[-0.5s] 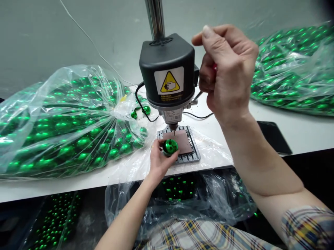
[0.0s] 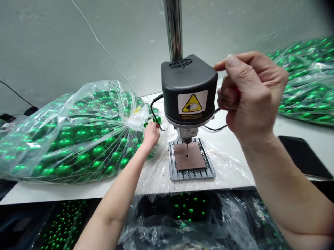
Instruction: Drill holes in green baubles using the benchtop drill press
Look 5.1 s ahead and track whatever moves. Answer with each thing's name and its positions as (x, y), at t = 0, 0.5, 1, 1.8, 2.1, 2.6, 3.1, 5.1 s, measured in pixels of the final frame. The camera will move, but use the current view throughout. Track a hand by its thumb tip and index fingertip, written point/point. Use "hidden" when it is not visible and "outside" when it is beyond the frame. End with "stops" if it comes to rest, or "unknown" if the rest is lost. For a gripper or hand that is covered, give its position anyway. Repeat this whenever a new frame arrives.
shiny green bauble: hidden hidden (158, 152) (185, 150) (184, 151) (185, 152) (188, 151) hidden
drill press feed lever: (217, 110) (217, 110) (219, 115) (223, 114) (222, 115) (221, 114) (221, 114) (218, 112)
right hand: (222, 60)/(219, 71) (225, 59)/(220, 71) (228, 52)/(223, 73) (230, 53)/(224, 72) (231, 52)/(225, 72) (231, 52)/(225, 72) (230, 55)/(225, 72) (221, 64)/(221, 71)

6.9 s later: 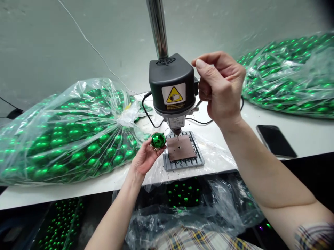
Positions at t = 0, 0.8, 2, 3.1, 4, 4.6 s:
shiny green bauble: (158, 141) (167, 144) (179, 144) stops
drill press feed lever: (199, 103) (201, 102) (200, 104) (201, 106) (199, 112) (200, 113)
left hand: (154, 138)/(158, 134) (170, 143)/(165, 136) (185, 149)/(178, 138) stops
right hand: (194, 60)/(196, 67) (196, 56)/(196, 66) (199, 60)/(198, 71) (198, 60)/(198, 67) (205, 100)/(204, 99) (206, 110)/(203, 106)

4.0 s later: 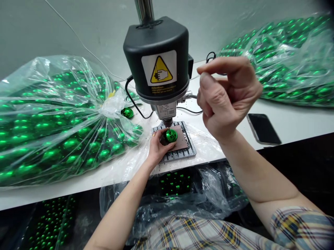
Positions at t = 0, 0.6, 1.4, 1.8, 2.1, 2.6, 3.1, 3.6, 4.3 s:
shiny green bauble: (127, 112) (127, 112) (127, 112) (127, 109) (118, 115) (149, 141) (168, 135) stops
drill press feed lever: (194, 97) (194, 99) (189, 86) (190, 83) (191, 85) (192, 87) stops
left hand: (175, 142)/(168, 129) (176, 142)/(168, 130) (141, 133)/(145, 130) (139, 112)/(138, 108) (129, 118)/(128, 111) (153, 134)/(151, 129) (167, 135)/(161, 128) (169, 134)/(164, 127) (174, 137)/(166, 128)
right hand: (202, 79)/(200, 78) (202, 95)/(198, 89) (181, 30)/(190, 25) (186, 33)/(188, 26) (183, 35)/(190, 24) (185, 27)/(192, 29) (191, 23)/(193, 26) (190, 26)/(193, 26) (190, 27)/(194, 26)

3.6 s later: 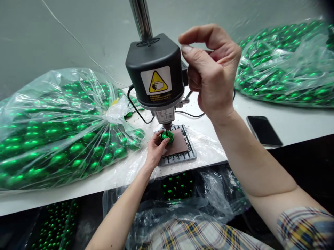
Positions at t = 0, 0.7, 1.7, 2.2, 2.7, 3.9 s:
drill press feed lever: (189, 94) (188, 95) (187, 100) (188, 103) (188, 107) (185, 92)
left hand: (169, 138)/(165, 131) (174, 141)/(167, 132) (176, 145)/(168, 134) (176, 145)/(168, 134) (176, 145)/(168, 133) (143, 117)/(139, 112)
right hand: (181, 45)/(184, 46) (182, 46)/(185, 46) (185, 67)/(186, 66) unknown

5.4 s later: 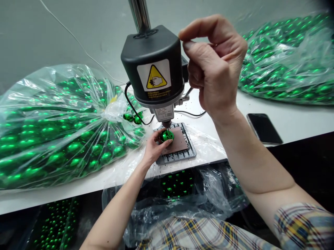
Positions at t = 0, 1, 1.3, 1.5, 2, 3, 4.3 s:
drill press feed lever: (189, 92) (188, 102) (188, 101) (188, 100) (188, 99) (184, 91) (189, 92)
right hand: (184, 42)/(185, 41) (197, 89)/(195, 89) unknown

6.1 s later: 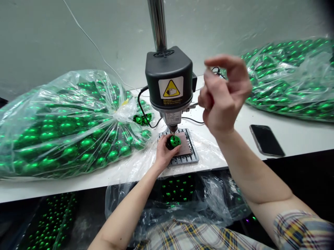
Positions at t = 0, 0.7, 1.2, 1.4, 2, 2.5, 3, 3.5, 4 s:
shiny green bauble: hidden (137, 119) (136, 124) (136, 126) (160, 138) (166, 138) (172, 139) (176, 141) (175, 142)
left hand: (179, 146)/(173, 136) (146, 139)/(149, 136) unknown
right hand: (203, 80)/(205, 78) (192, 60)/(197, 61) (193, 59)/(195, 64) (195, 56)/(194, 65) (196, 64)/(196, 65) (198, 64)/(197, 65) (198, 64)/(197, 67) (199, 64)/(198, 67) (201, 84)/(199, 85)

